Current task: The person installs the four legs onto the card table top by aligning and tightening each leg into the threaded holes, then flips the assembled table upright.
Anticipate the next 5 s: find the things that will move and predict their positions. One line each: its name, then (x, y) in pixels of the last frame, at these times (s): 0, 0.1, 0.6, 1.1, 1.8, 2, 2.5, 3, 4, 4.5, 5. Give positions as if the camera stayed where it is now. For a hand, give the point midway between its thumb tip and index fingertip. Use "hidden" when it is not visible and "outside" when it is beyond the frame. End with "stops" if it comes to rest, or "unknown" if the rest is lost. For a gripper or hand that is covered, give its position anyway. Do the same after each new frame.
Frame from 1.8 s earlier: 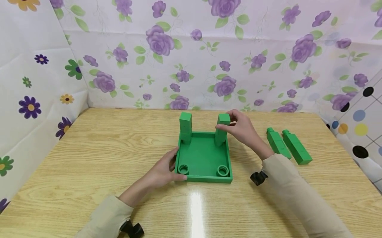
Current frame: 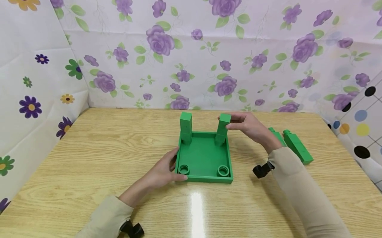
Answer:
right hand: (220, 121) (220, 121) (218, 122) (219, 123) (219, 121) (223, 119) (221, 119) (219, 121) (220, 122) (221, 122) (232, 126)

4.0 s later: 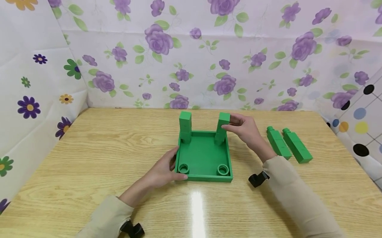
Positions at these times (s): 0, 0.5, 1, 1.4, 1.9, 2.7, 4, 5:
green square table leg: (279, 143) (279, 143) (279, 143) (279, 143) (277, 142) (275, 142) (265, 130) (229, 118)
right hand: (219, 121) (220, 121) (231, 125) (256, 133) (273, 144) (275, 148) (271, 133) (244, 114)

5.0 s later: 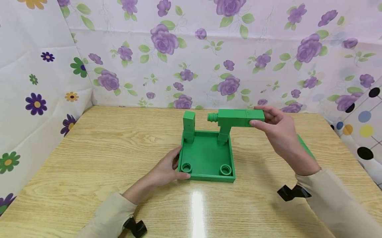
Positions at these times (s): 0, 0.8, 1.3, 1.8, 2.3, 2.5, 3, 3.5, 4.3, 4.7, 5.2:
green square table leg: (238, 118) (205, 135) (194, 151) (188, 154) stops
right hand: (248, 114) (206, 125) (187, 141) (182, 147) (180, 148) (178, 151) (178, 148) (180, 148) stops

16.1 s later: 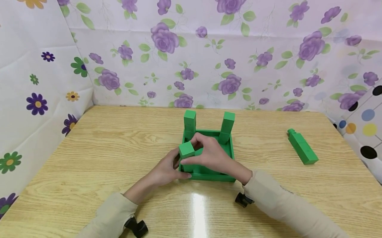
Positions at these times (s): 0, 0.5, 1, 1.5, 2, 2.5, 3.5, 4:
right hand: (184, 156) (183, 156) (183, 156) (182, 151) (182, 151) (182, 150) (204, 150) (255, 140)

